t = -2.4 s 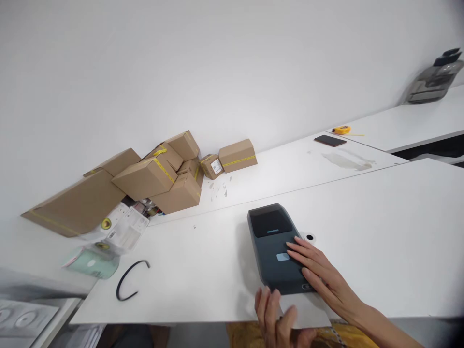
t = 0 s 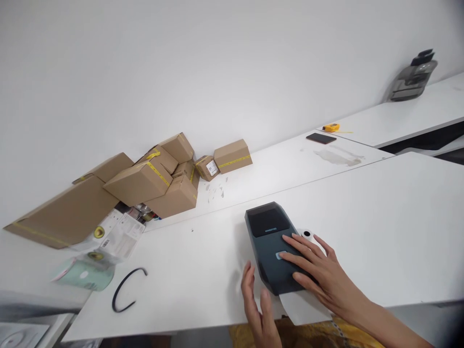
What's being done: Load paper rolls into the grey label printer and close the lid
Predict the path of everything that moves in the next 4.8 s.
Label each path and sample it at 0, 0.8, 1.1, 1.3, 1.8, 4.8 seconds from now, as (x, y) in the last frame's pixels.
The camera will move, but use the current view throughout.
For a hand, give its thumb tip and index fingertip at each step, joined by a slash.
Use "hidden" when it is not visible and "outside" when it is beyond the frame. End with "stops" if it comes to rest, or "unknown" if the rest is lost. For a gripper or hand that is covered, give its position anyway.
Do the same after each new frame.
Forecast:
grey label printer: (277, 247) (274, 238) (271, 238) (269, 230) stops
large white paper roll: (270, 234) (270, 234) (270, 234) (270, 234) (269, 232) (291, 214)
small white paper roll: (307, 235) (307, 235) (307, 235) (307, 235) hidden (271, 238)
left hand: (256, 288)/(251, 271) (243, 258)/(231, 236) (238, 229)/(236, 223) (250, 231)/(247, 225) stops
right hand: (295, 274)/(282, 257) (301, 250)/(285, 215) (260, 177)/(254, 168) (251, 154)/(247, 161) (264, 224)/(259, 218) (276, 244)/(269, 239)

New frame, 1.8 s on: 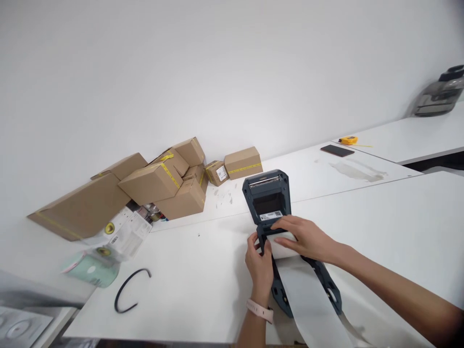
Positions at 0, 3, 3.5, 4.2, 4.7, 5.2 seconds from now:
large white paper roll: (283, 245) (316, 226) stops
left hand: (266, 241)/(259, 233) (265, 242)/(260, 232) (271, 242)/(261, 232) (294, 281)/(293, 267) (309, 307)/(313, 307) (308, 316)/(324, 320)
right hand: (279, 236)/(273, 229) (291, 259)/(283, 252) (279, 248)/(285, 255) (284, 252)/(287, 256) (279, 249)/(287, 254) (278, 167)/(270, 176)

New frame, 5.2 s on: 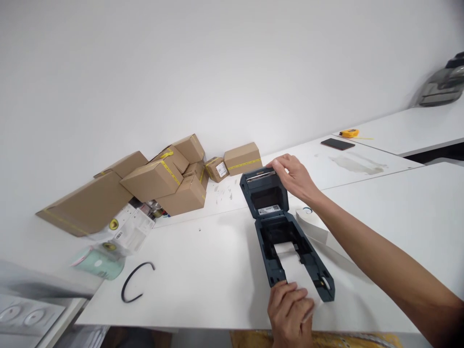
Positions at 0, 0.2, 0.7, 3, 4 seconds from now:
grey label printer: (280, 233) (281, 234) (287, 245) (288, 254) (281, 233)
right hand: (273, 162)/(266, 171) (275, 174)/(273, 178) (282, 194)/(272, 198) (307, 276)/(291, 264) (280, 181)/(281, 166)

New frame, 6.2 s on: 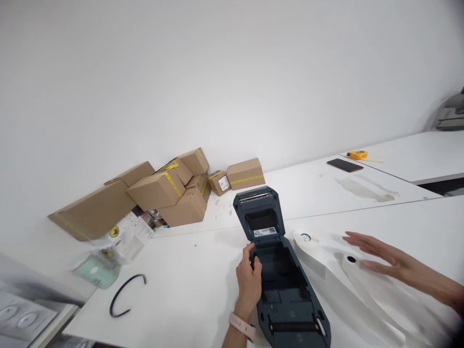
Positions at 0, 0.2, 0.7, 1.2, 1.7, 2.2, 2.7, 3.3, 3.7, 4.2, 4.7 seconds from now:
grey label printer: (276, 263) (275, 262) (276, 263) (273, 267) (268, 260) (270, 260) (272, 265) (275, 283) (280, 285) stops
large white paper roll: (307, 245) (307, 245) (301, 243) (282, 247) (271, 263) (272, 265) (274, 268) hidden hidden hidden hidden
left hand: (257, 256)/(254, 244) (257, 256)/(254, 245) (257, 257)/(252, 245) (253, 257)/(257, 251) (252, 255)/(256, 250) (253, 255)/(257, 251) (253, 262)/(255, 254) outside outside outside/(271, 314) outside
right hand: (358, 260)/(342, 235) (338, 257)/(315, 229) (311, 259)/(292, 239) (296, 265)/(277, 240) (280, 284)/(263, 256) (270, 271)/(261, 252) (258, 183)/(251, 189) (299, 291)/(282, 284) (305, 299)/(311, 266) (307, 305)/(307, 275) (324, 315)/(313, 278)

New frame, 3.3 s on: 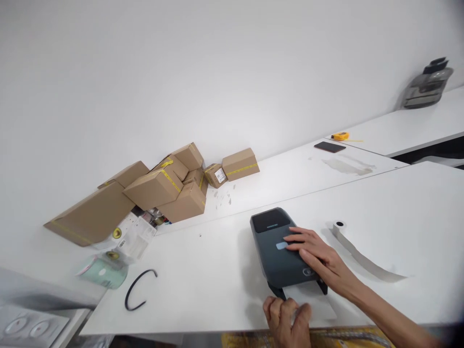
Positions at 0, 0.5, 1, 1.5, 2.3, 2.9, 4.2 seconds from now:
grey label printer: (282, 249) (285, 253) (286, 253) (287, 256) (283, 254) (285, 255) (275, 236)
left hand: (297, 306)/(308, 306) (300, 316)/(307, 314) (292, 305)/(280, 278) (286, 321)/(283, 314) unknown
right hand: (302, 252)/(288, 249) (307, 260)/(310, 234) (309, 264)/(306, 243) (324, 268)/(312, 243) (301, 273)/(287, 263) (320, 269)/(305, 242) (280, 249)/(264, 232)

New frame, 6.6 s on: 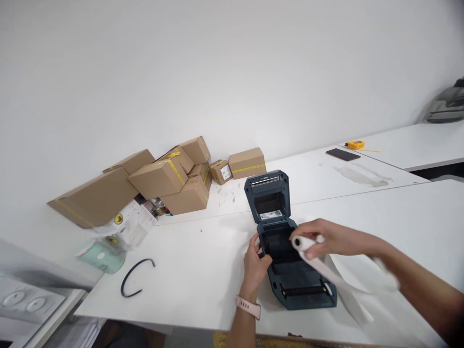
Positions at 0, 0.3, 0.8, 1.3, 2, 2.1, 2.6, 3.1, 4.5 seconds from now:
grey label printer: (283, 240) (283, 239) (284, 239) (283, 239) (282, 239) (282, 239) (282, 239) (289, 250) (292, 261)
small white paper roll: hidden (280, 249) (283, 245) (283, 246) (289, 254) (289, 255) (286, 250) (286, 250) hidden
left hand: (273, 257)/(261, 232) (272, 258)/(261, 233) (274, 256)/(270, 240) (276, 255)/(269, 238) (295, 275)/(298, 266) (296, 277)/(302, 277) (308, 313)/(319, 314) (303, 315)/(319, 317) (302, 319)/(307, 318)

